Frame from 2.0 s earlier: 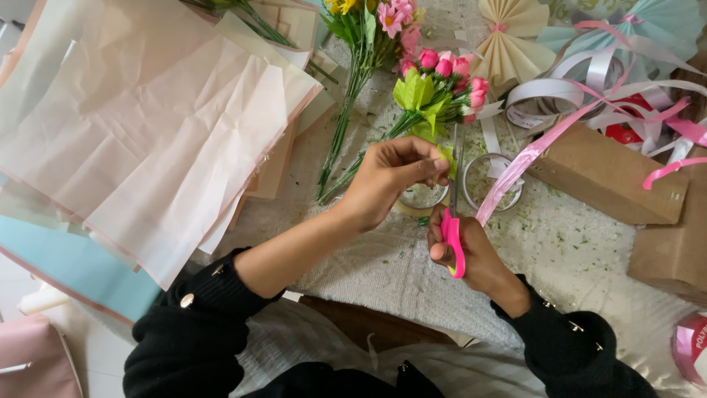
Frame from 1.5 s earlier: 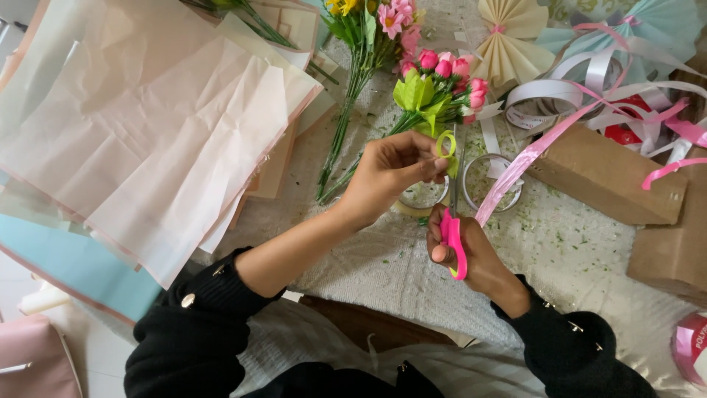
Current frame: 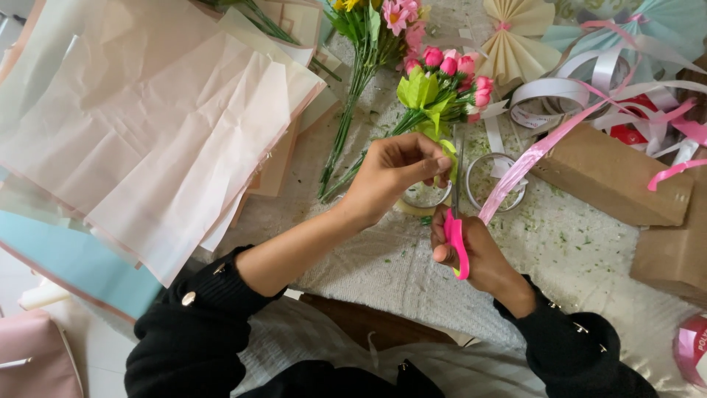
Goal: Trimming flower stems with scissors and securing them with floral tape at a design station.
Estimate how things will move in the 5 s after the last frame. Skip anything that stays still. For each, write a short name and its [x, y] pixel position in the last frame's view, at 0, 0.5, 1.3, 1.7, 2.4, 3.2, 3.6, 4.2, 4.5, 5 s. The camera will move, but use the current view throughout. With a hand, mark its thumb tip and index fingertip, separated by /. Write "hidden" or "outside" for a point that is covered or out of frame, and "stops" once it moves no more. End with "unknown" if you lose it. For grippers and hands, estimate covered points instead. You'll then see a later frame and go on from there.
small green artificial leaf sprig: [450, 159] [444, 159] [441, 165] [439, 165] [451, 165] [448, 167] [449, 168] [445, 161] [443, 160] [440, 142]
left hand: [449, 163]/[449, 162] [441, 165]/[442, 165] [437, 165]/[438, 170] [438, 163]/[437, 170] [447, 161]/[446, 162] [443, 162]/[444, 162] [443, 163]/[444, 164] [440, 159]/[438, 158] [438, 156]/[437, 158] [435, 146]/[438, 150]
right hand: [428, 255]/[441, 242] [428, 257]/[448, 246] [431, 261]/[455, 249] [432, 258]/[453, 250] [437, 259]/[438, 240] [429, 256]/[435, 239] [428, 254]/[435, 239] stops

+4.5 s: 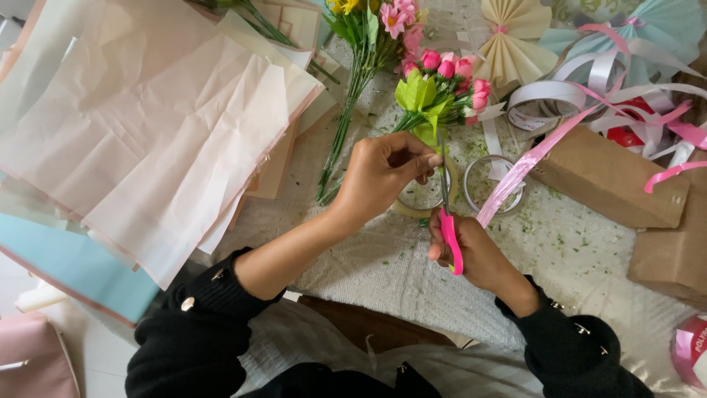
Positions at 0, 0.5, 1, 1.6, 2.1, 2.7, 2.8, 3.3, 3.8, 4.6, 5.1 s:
pink-handled scissors: [445, 206] [451, 207] [545, 200] [532, 186] [523, 183] [516, 189] [517, 189] [517, 175] [502, 183] [488, 181] [529, 202]
small green artificial leaf sprig: [441, 163] [438, 145] [453, 172] [461, 197] [461, 191] [457, 182] [459, 185] [459, 190] [463, 188] [446, 132] [455, 168]
left hand: [435, 158]/[435, 161] [433, 149]/[435, 152] [447, 178]/[451, 177] [456, 190]/[459, 181] [458, 193]/[461, 185] [450, 183]/[453, 174] [455, 190]/[459, 175] [460, 184]/[458, 175] [459, 190]/[460, 183] [437, 133]/[442, 119] [446, 164]/[450, 152]
right hand: [420, 254]/[437, 245] [435, 251]/[439, 242] [472, 204]/[475, 185] [473, 196]/[471, 196] [465, 194]/[465, 193] [458, 196]/[462, 188] [462, 194]/[464, 191] [465, 191]/[469, 192] [465, 190]/[468, 188] [441, 187]/[457, 154] [460, 176]/[488, 168]

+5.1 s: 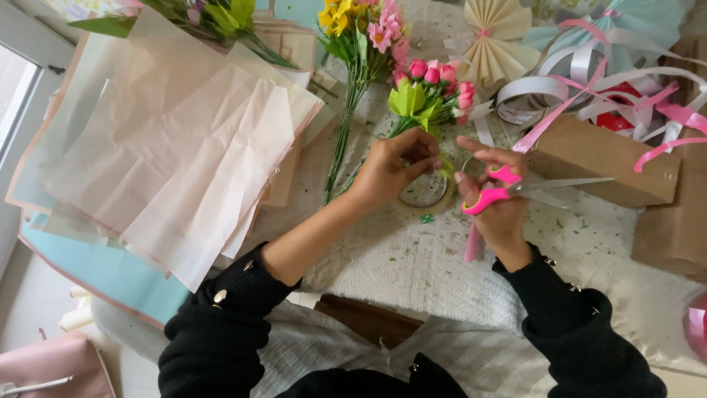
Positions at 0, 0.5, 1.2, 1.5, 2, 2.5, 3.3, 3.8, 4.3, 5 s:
pink-handled scissors: [514, 189] [499, 185] [536, 168] [518, 172] [531, 167] [529, 174] [503, 179] [498, 184] [497, 185] [489, 189]
small green artificial leaf sprig: [445, 165] [448, 168] [449, 165] [452, 170] [454, 165] [454, 165] [449, 166] [448, 168] [442, 181] [437, 185]
left hand: [437, 161]/[439, 150] [435, 150]/[441, 160] [440, 163]/[443, 157] [443, 167]/[446, 165] [447, 167]/[448, 160] [446, 165]/[451, 159] [443, 164]/[445, 161] [445, 165]/[447, 167] [444, 170]/[442, 179] [444, 170]/[439, 181]
right hand: [449, 171]/[474, 162] [443, 172]/[469, 166] [460, 162]/[491, 150] [447, 171]/[478, 158] [453, 165]/[486, 155] [454, 164]/[488, 157] [450, 167]/[475, 161] [444, 170]/[467, 157] [441, 177]/[459, 153] [440, 179]/[461, 146]

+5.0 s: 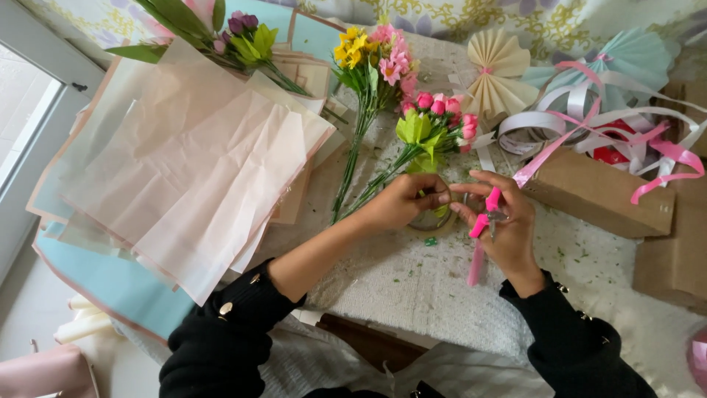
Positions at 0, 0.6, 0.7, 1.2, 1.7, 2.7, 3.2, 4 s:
pink-handled scissors: [493, 214] [499, 200] [501, 198] [514, 194] [498, 204] [513, 202] [508, 213] [489, 202]
small green artificial leaf sprig: [443, 209] hidden hidden hidden hidden [448, 215] [443, 223] [449, 208]
left hand: [449, 195]/[444, 206] [451, 193]/[454, 178] [456, 202]/[459, 188] [450, 199]/[453, 190] [456, 195]/[457, 182] [450, 214]/[456, 186] [452, 219]/[459, 195] [447, 214]/[449, 191]
right hand: [446, 204]/[466, 173] [450, 195]/[478, 166] [449, 194]/[477, 166] [453, 193]/[477, 169] [445, 199]/[470, 176] [454, 203]/[471, 183] [446, 211]/[462, 196] [450, 205]/[473, 193]

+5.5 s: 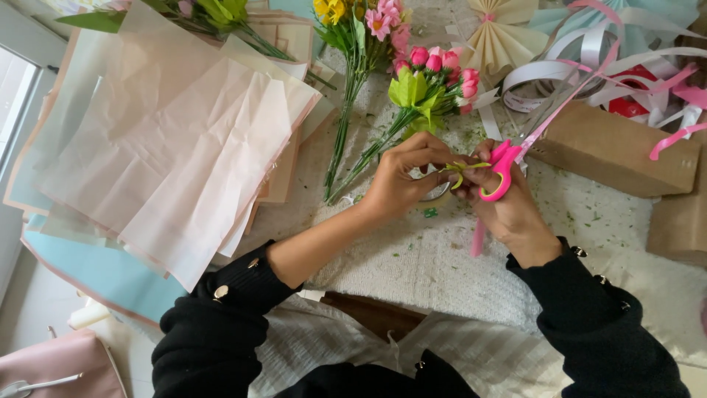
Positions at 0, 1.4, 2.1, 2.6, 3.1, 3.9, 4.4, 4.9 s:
pink-handled scissors: [523, 146] [540, 156] [519, 148] [516, 152] [463, 168] [503, 169] [516, 166] [519, 152]
small green artificial leaf sprig: [462, 171] [468, 180] [460, 185] [451, 154] [429, 128] [456, 169] [453, 163] [452, 162]
left hand: [458, 171]/[463, 160] [465, 179]/[467, 168] [458, 187]/[462, 180] [451, 165]/[448, 146] [431, 135]/[424, 124] [447, 185]/[441, 165] [442, 169]/[430, 160] [442, 175]/[434, 167]
right hand: [466, 170]/[485, 161] [468, 176]/[499, 161] [461, 190]/[479, 169] [495, 198]/[475, 158] [436, 213]/[442, 193] [443, 180]/[468, 152] [447, 187]/[480, 143] [456, 168]/[487, 154]

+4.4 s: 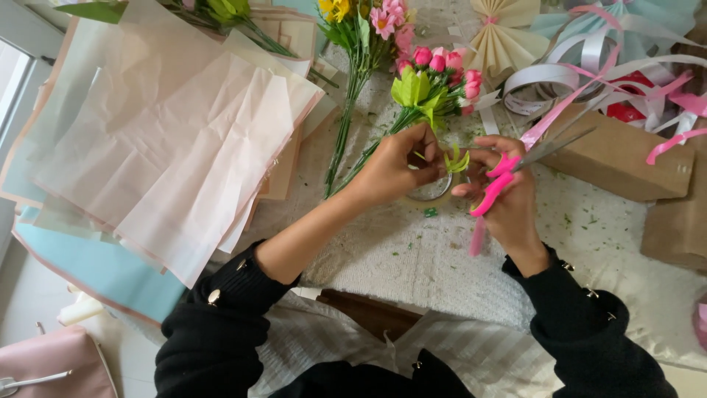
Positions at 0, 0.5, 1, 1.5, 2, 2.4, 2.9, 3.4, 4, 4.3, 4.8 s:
pink-handled scissors: [518, 166] [521, 153] [513, 153] [504, 189] [516, 202] [516, 205] [537, 178] [523, 167] [533, 158] [530, 157] [545, 156]
small green artificial leaf sprig: [455, 163] [455, 161] [463, 161] [465, 171] [459, 177] [460, 179] [456, 175] [458, 154] [464, 159] [461, 165] [451, 162]
left hand: [444, 168]/[432, 158] [444, 174]/[437, 166] [451, 168]/[459, 141] [446, 174]/[448, 150] [440, 174]/[442, 156] [444, 181]/[444, 160] [446, 174]/[444, 158] [448, 160]/[446, 146] [451, 166]/[453, 152] [452, 173]/[455, 163] [439, 165]/[444, 159]
right hand: [449, 186]/[483, 143] [458, 167]/[489, 154] [458, 165]/[485, 158] [440, 178]/[487, 186] [440, 191]/[487, 194] [445, 189]/[484, 199] [462, 175]/[503, 176] [456, 172]/[496, 171] [466, 162]/[504, 169] [466, 160]/[505, 168] [475, 162]/[508, 159]

